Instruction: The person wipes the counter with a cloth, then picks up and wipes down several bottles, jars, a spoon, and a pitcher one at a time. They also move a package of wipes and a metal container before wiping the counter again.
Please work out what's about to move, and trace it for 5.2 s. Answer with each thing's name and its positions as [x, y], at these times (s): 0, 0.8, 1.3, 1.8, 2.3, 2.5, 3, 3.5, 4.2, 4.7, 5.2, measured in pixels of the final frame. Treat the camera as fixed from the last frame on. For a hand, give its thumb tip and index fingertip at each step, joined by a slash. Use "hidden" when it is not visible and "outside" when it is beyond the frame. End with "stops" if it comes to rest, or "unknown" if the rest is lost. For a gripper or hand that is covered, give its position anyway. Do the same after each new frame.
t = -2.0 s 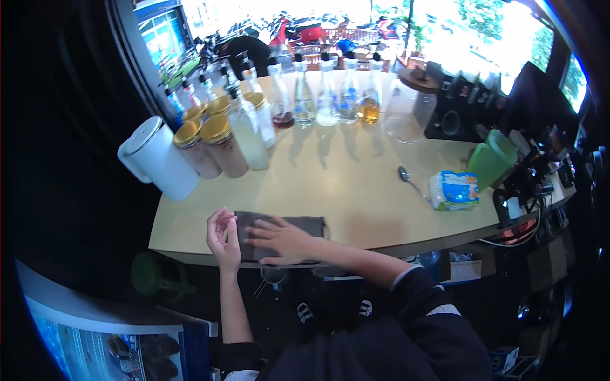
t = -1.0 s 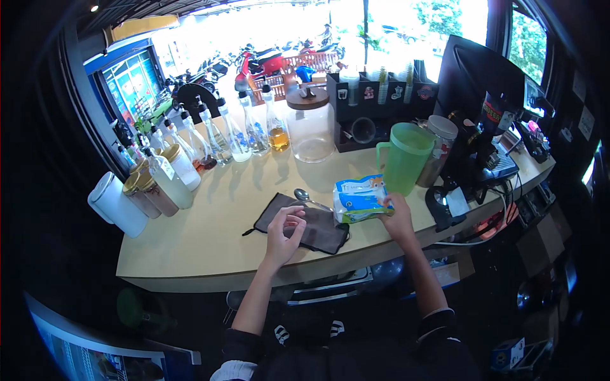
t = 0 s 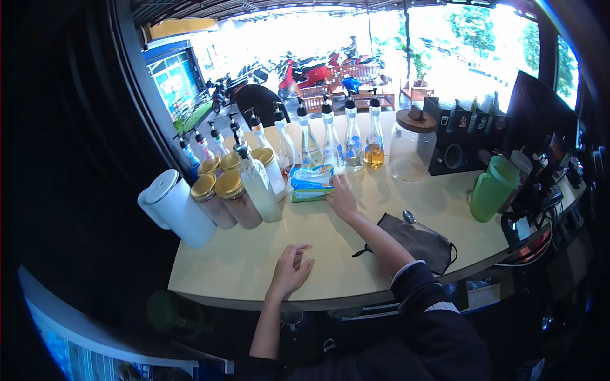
green plastic pitcher: [494, 189] [495, 188] [491, 187] [474, 178] [367, 207] [314, 222] [247, 233] stops
translucent plastic jar with red label: [517, 177] [517, 177] [517, 177] [517, 177] [517, 177] [517, 177] [517, 177] [517, 177] [514, 181] [507, 177] [427, 186]
left hand: [310, 258]/[307, 244] [484, 179]/[479, 175] [484, 168]/[482, 179] [460, 160]/[458, 174] [333, 195]/[334, 211] [276, 214]/[277, 229] [213, 229]/[215, 240] [212, 243]/[200, 240] [463, 220]/[462, 193] [470, 216]/[469, 192] [438, 216]/[407, 181]
right hand: [326, 194]/[332, 179] [501, 209]/[515, 197] [489, 206]/[506, 189] [470, 203]/[490, 178] [362, 241]/[383, 196] [314, 253]/[332, 207] [253, 261]/[267, 215] [266, 253]/[275, 221] [506, 181]/[531, 179] [501, 181]/[527, 164] [425, 212]/[452, 161]

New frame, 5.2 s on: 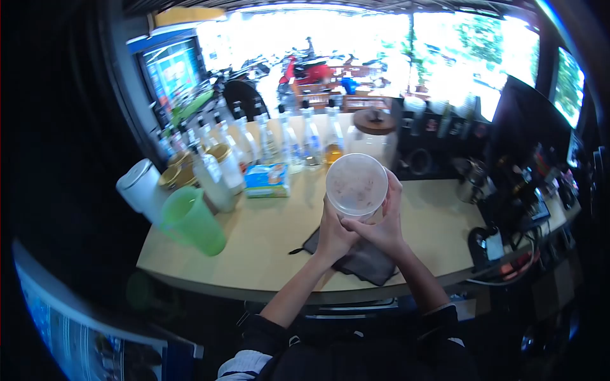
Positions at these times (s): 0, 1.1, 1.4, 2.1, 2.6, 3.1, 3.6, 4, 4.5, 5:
dark gray cloth: [353, 257] [353, 257] [353, 257] [353, 257] [349, 250] [382, 221] [400, 240] [350, 225] [367, 266] [427, 239]
translucent plastic jar with red label: [357, 190] [233, 184] stops
metal spoon: [361, 226] [361, 226] [361, 226] [345, 209] [266, 238] [297, 227] [313, 229] [259, 244] [317, 230] [378, 223]
left hand: [370, 223]/[337, 184] [249, 223]/[225, 205] [273, 227]/[251, 206] [330, 232]/[336, 223] [264, 231]/[281, 232] [297, 222]/[311, 227] [311, 224]/[318, 231] [258, 241]/[267, 243] [316, 226]/[324, 229] [380, 221]/[384, 219]
right hand: [346, 218]/[385, 165] [238, 217]/[254, 186] [285, 220]/[284, 209] [355, 214]/[356, 214] [326, 252]/[319, 234] [363, 212]/[365, 194] [383, 232]/[382, 213] [326, 217]/[325, 201] [343, 277]/[333, 257] [407, 235]/[405, 217]

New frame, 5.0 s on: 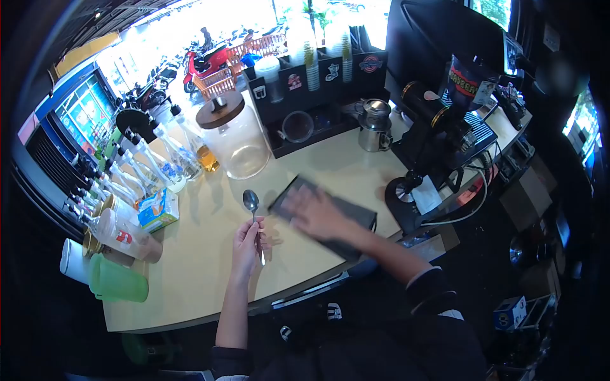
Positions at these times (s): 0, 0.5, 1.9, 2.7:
dark gray cloth: [324, 218] [308, 201] [366, 205] [366, 205]
metal spoon: [255, 222] [254, 228] [275, 222] [215, 263]
small metal container with handle: [375, 126] [375, 126] [375, 124] [248, 174]
left hand: [254, 221]/[261, 216] [255, 226]/[257, 218] [277, 221]/[275, 214] [216, 259]/[214, 252]
right hand: [299, 221]/[292, 200] [279, 202]/[276, 182] [377, 136]/[392, 129] [265, 169]/[262, 177]

